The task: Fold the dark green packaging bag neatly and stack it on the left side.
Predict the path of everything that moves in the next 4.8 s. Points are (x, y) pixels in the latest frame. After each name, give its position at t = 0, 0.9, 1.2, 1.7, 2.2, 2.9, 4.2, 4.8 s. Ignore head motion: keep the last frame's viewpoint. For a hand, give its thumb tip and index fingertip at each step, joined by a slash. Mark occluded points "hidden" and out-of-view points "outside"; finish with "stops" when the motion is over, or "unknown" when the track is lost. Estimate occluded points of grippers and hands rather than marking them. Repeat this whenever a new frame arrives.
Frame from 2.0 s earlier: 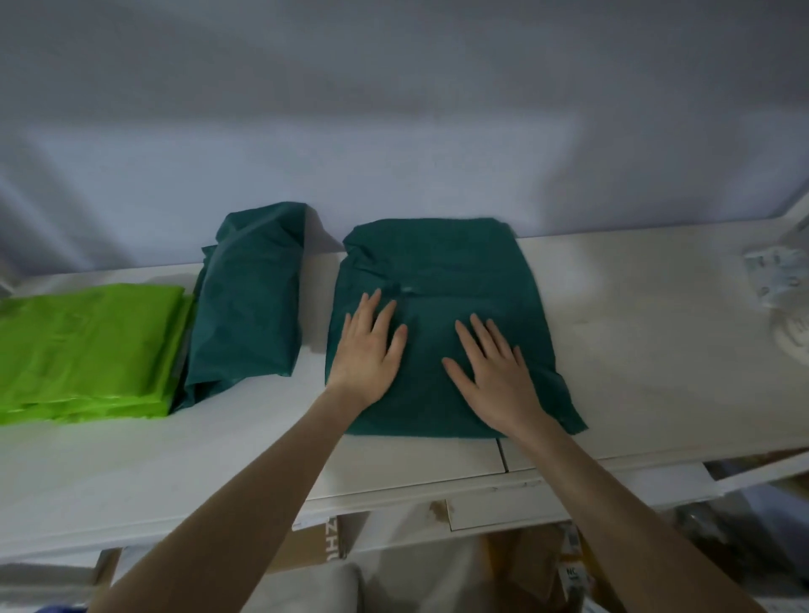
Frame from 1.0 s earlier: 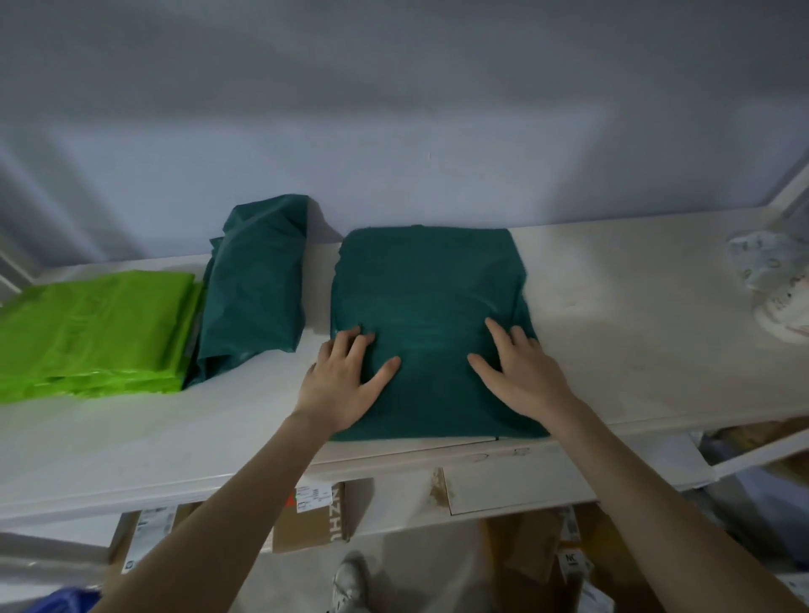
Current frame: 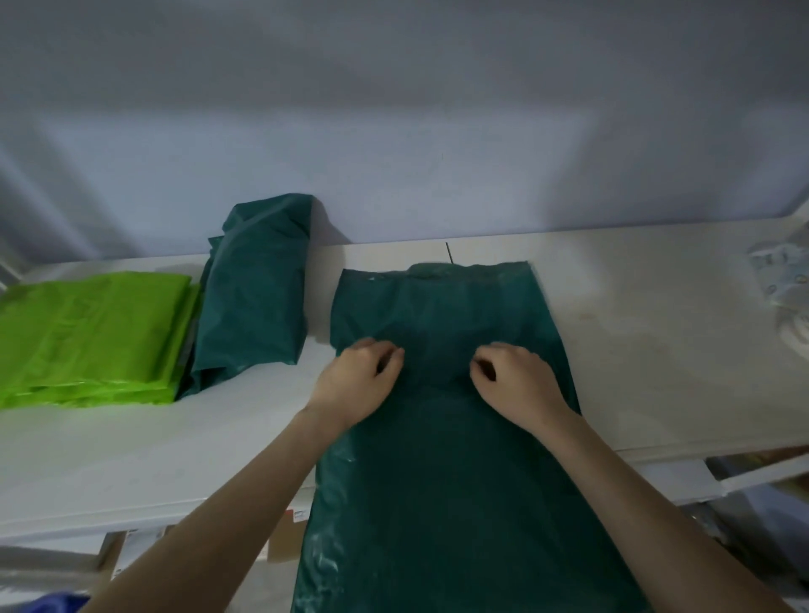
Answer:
dark green plastic packaging bag: (453, 442) (453, 441) (454, 445) (458, 433) (456, 436) (455, 437) (444, 380) (443, 365)
left hand: (400, 350)/(399, 362) (398, 338)/(380, 296) (390, 317)/(391, 290) (391, 320)/(387, 322) (388, 310)/(385, 313) (423, 372)/(406, 327) (367, 281)/(357, 258) (353, 238)/(348, 223)
right hand: (472, 359)/(478, 371) (446, 357)/(454, 317) (402, 337)/(412, 301) (404, 338)/(417, 295) (407, 336)/(418, 296) (450, 307)/(455, 269) (482, 278)/(499, 254) (525, 283)/(537, 276)

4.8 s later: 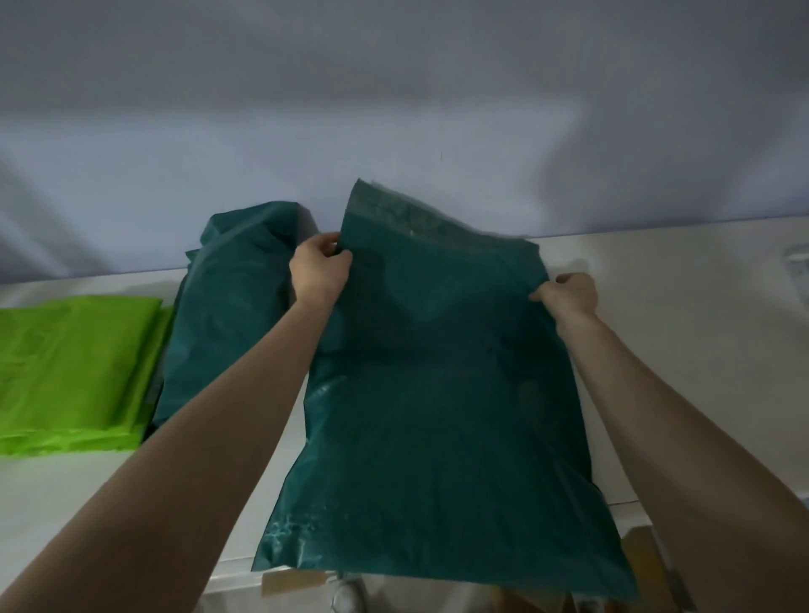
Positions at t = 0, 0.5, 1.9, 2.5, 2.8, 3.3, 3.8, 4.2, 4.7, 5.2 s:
dark green plastic packaging bag: (445, 392) (440, 318) (453, 405) (448, 410) (456, 408) (459, 403) (462, 406) (465, 410) (456, 416) (452, 417)
left hand: (341, 252)/(336, 234) (314, 218)/(319, 212) (310, 390)/(312, 374) (319, 430)/(317, 405) (334, 432)/(322, 419) (319, 318)/(315, 313) (324, 313)/(340, 319) (322, 320)/(328, 316) (424, 354)/(420, 321) (424, 355)/(400, 330)
right hand: (535, 298)/(549, 289) (568, 240)/(561, 224) (594, 420)/(591, 423) (590, 453)/(592, 426) (591, 453)/(606, 419) (558, 304)/(558, 317) (555, 300)/(568, 312) (558, 308)/(565, 313) (431, 353)/(441, 317) (447, 354)/(464, 331)

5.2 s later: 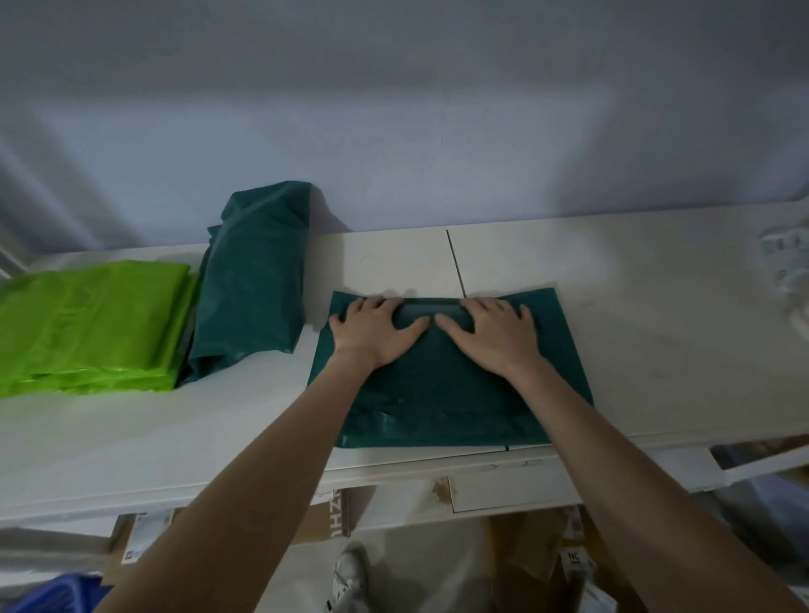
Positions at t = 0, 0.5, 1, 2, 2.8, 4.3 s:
dark green plastic packaging bag: (447, 372) (449, 359) (448, 359) (462, 305) stops
left hand: (423, 315)/(402, 296) (410, 299)/(387, 277) (419, 334)/(408, 293) (380, 320)/(380, 299) (382, 378)/(380, 337) (486, 385)/(491, 342)
right hand: (444, 314)/(460, 298) (492, 305)/(507, 280) (453, 338)/(468, 297) (418, 341)/(412, 311) (393, 380)/(409, 377) (549, 371)/(558, 347)

